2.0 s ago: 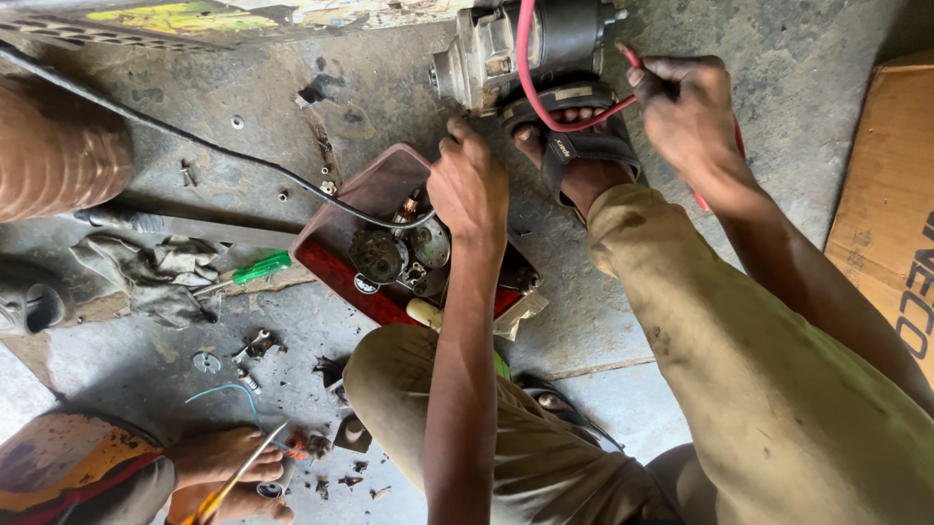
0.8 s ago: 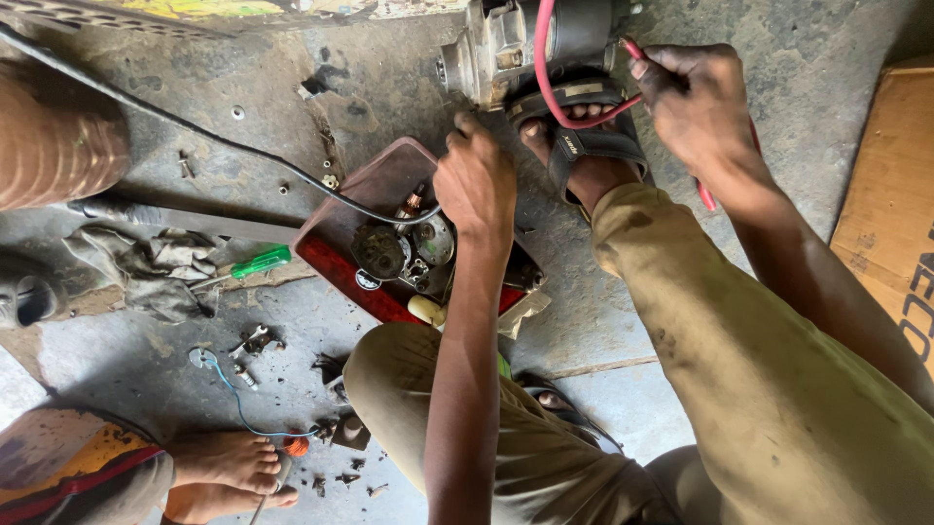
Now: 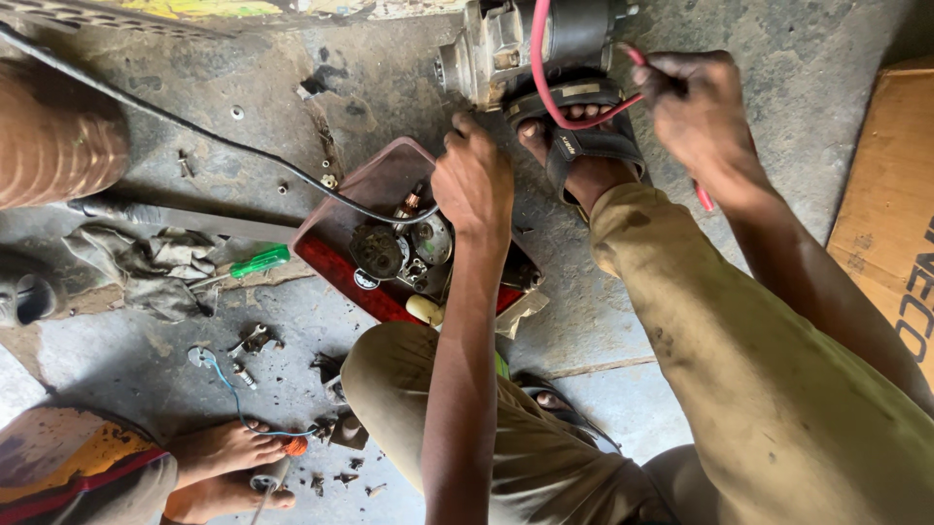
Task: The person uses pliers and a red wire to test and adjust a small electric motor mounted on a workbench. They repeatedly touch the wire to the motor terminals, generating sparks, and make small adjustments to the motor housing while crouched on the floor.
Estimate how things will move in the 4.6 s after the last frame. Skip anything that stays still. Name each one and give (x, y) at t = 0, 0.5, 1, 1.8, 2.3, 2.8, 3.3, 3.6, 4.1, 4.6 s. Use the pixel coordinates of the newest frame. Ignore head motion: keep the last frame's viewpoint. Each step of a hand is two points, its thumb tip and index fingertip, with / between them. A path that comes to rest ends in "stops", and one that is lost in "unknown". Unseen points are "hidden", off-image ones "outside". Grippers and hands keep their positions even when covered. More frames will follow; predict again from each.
red-handled pliers: (703, 197) (703, 197) (703, 197) (675, 203) (683, 237) (686, 236) (674, 222) (636, 114) (610, 96) (612, 83)
red wire: (571, 125) (567, 125) (617, 108) (580, 67) (578, 66) (579, 69) (589, 64) (594, 64) (591, 75) (584, 82)
black cable: (228, 143) (228, 142) (247, 150) (247, 150) (247, 150) (247, 150) (247, 150) (247, 150) (246, 136) (249, 88)
left hand: (477, 145)/(453, 119) (477, 145)/(453, 121) (599, 191)/(574, 154) (708, 140)/(699, 149) (717, 154)/(719, 166) (703, 159)/(704, 168) (687, 136)/(685, 129) (415, 243)/(408, 208) (287, 329)/(271, 303) (373, 296)/(404, 273)
right hand: (670, 60)/(654, 65) (647, 81)/(637, 80) (732, 156)/(726, 141) (664, 221)/(668, 216) (692, 288)/(667, 250) (700, 271)/(680, 245) (669, 237)/(669, 220) (618, 153)/(615, 149) (588, 154)/(578, 128) (581, 135)/(581, 119)

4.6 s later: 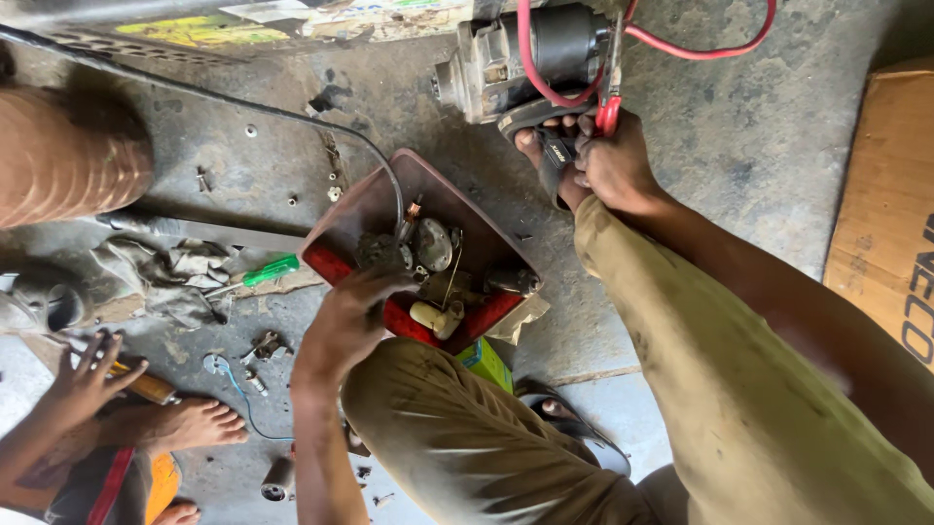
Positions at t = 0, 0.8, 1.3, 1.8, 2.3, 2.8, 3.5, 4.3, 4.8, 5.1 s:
red-handled pliers: (611, 96) (608, 98) (621, 107) (653, 131) (667, 110) (653, 66) (653, 52) (655, 38) (666, 30) (666, 13)
red wire: (584, 96) (580, 97) (591, 82) (616, 87) (634, 92) (599, 103) (594, 77) (604, 60) (620, 46) (622, 22)
black cable: (263, 109) (266, 112) (263, 76) (281, 69) (281, 69) (281, 69) (282, 118) (301, 115) (312, 108) (335, 101)
electric starter motor: (520, 60) (520, 60) (530, 55) (524, 57) (549, 74) stops
left hand: (381, 306)/(411, 284) (453, 278)/(455, 267) (502, 95)/(463, 22) (498, 91)/(459, 48) (517, 99)/(495, 73) (497, 158)/(472, 148) (511, 160)/(508, 134) (511, 147)/(507, 135) (521, 138)/(511, 115) (536, 110)/(518, 94)
right hand: (583, 147)/(582, 132) (582, 145)/(577, 128) (592, 166)/(589, 142) (619, 187)/(624, 167) (630, 177)/(641, 148) (640, 131)/(652, 121) (645, 111)/(648, 100) (646, 95)/(643, 89) (650, 81)/(640, 67) (655, 53)/(640, 43)

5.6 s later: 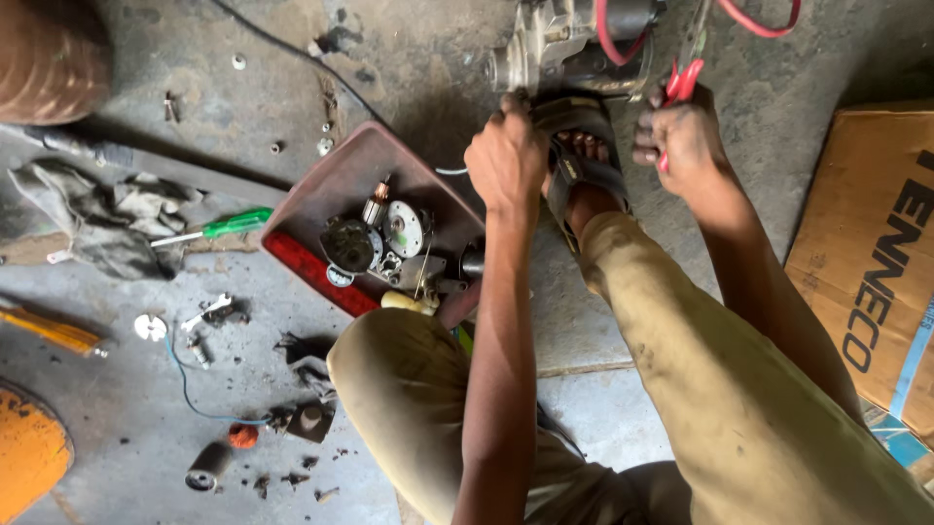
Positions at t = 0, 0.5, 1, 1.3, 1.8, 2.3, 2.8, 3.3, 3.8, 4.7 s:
red-handled pliers: (686, 70) (665, 71) (661, 66) (664, 64) (663, 61) (664, 78) (665, 79) (662, 68) (681, 54) (673, 87)
red wire: (626, 58) (623, 66) (626, 64) (633, 61) (638, 58) (642, 57) (642, 61) (639, 53) (657, 40) (619, 69)
black cable: (314, 61) (309, 63) (316, 66) (330, 70) (337, 72) (344, 78) (345, 82) (348, 81) (368, 89) (306, 69)
left hand: (518, 115)/(510, 100) (513, 127)/(504, 109) (519, 126)/(510, 108) (522, 127)/(512, 105) (522, 122)/(514, 99) (527, 122)/(517, 101) (525, 119)/(514, 94) (528, 120)/(516, 96) (544, 120)/(528, 97) (510, 133)/(506, 121)
right hand: (650, 132)/(655, 98) (630, 127)/(639, 107) (623, 119)/(633, 97) (627, 116)/(635, 86) (632, 99)/(627, 92) (624, 111)/(633, 97) (623, 120)/(631, 111) (624, 102)/(626, 104) (643, 98)/(650, 97) (653, 109)/(648, 113)

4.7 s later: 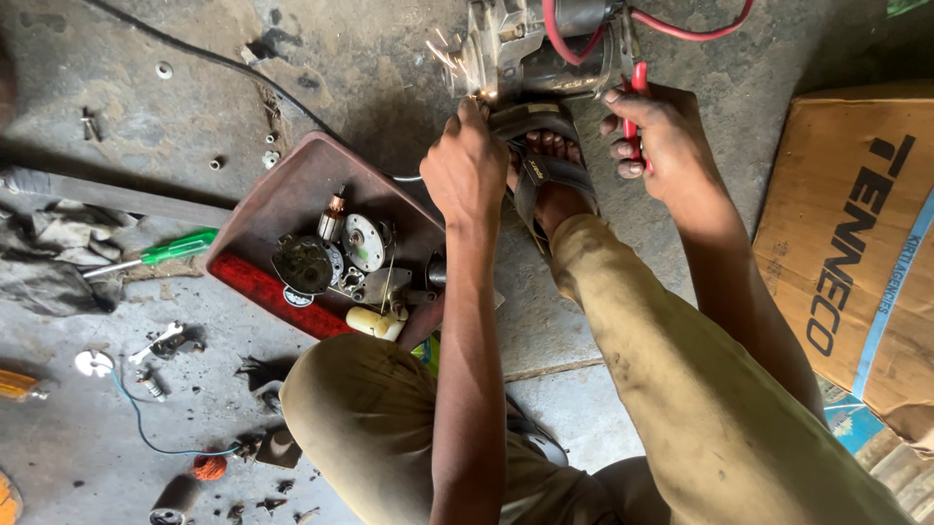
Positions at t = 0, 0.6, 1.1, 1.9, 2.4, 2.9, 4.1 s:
red-handled pliers: (635, 76) (640, 78) (648, 78) (669, 109) (900, 250) (760, 241) (681, 155)
red wire: (581, 58) (579, 60) (584, 63) (580, 68) (657, 93) (620, 62) (606, 73)
black cable: (248, 71) (249, 72) (246, 75) (238, 76) (225, 75) stops
right hand: (616, 99)/(612, 103) (611, 103)/(617, 110) (626, 116)/(628, 110) (646, 146)/(645, 140) (889, 175)/(865, 166) (503, 161)/(526, 131) (634, 163)/(646, 174)

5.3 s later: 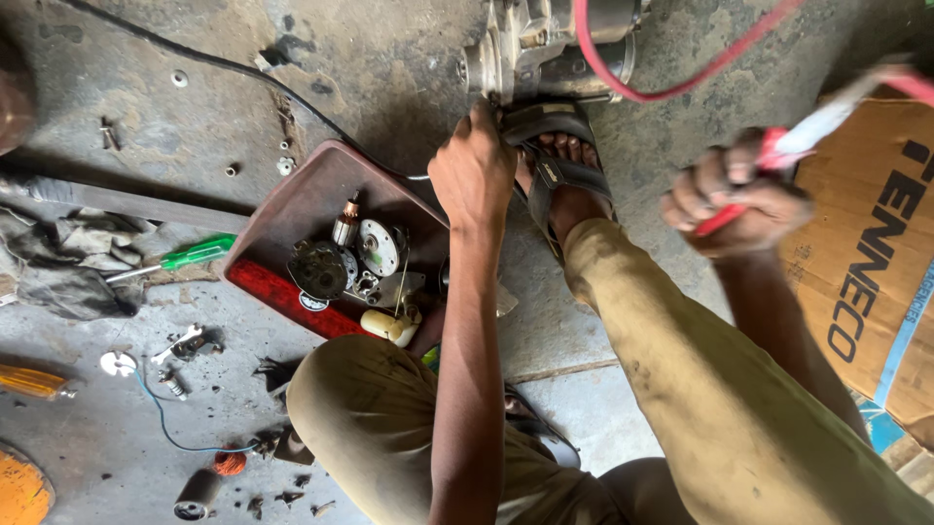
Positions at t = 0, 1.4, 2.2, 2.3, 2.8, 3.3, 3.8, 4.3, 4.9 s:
red-handled pliers: (788, 146) (647, 56) (640, 68) (639, 70) (632, 85) (641, 79) (644, 105) (640, 86) (628, 76)
red wire: (693, 82) (613, 37) (623, 33) (627, 35) (632, 34) (628, 32) (626, 31) (618, 34) (612, 27)
right hand: (748, 192)/(744, 187) (633, 107)/(625, 98) (615, 118)/(609, 104) (618, 118)/(609, 105) (617, 135)/(604, 122) (623, 132)/(613, 120) (634, 153)/(621, 143) (629, 142)/(617, 133) (610, 133)/(600, 119)

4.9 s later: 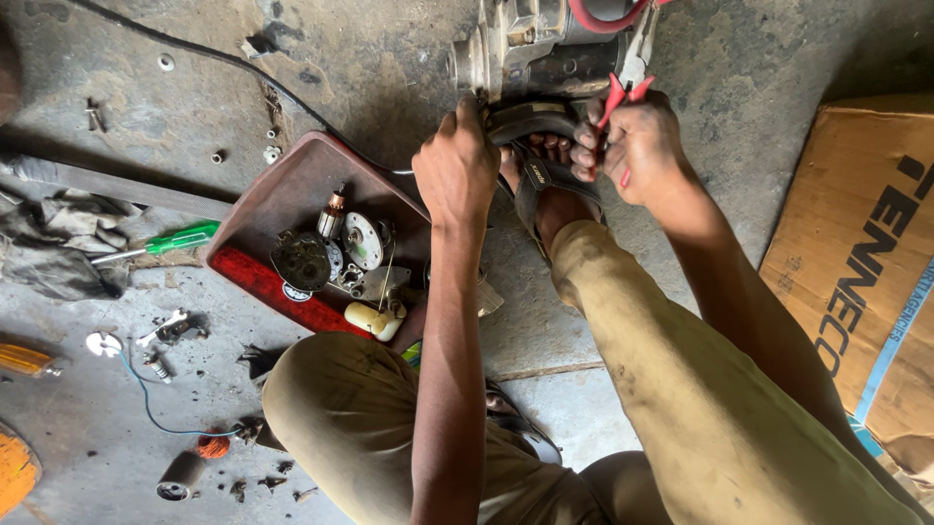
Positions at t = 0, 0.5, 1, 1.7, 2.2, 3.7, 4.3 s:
red-handled pliers: (630, 76) (632, 67) (648, 60) (656, 50) (662, 52) (687, 60) (681, 63)
red wire: (616, 25) (621, 7) (635, 2) hidden hidden (661, 4) (653, 8)
black cable: (245, 66) (269, 68) (284, 73) (303, 80) (315, 90) (301, 83) (294, 83)
left hand: (481, 128)/(467, 108) (485, 129)/(474, 107) (488, 129)/(479, 104) (492, 131)/(485, 104) (501, 132)/(489, 109) (491, 121)/(486, 103) (489, 124)/(485, 118)
right hand: (609, 133)/(601, 119) (609, 109)/(597, 102) (630, 99)/(611, 104) (634, 96)/(625, 97) (651, 92)/(639, 101) (682, 116)/(667, 115) (675, 120)/(659, 118)

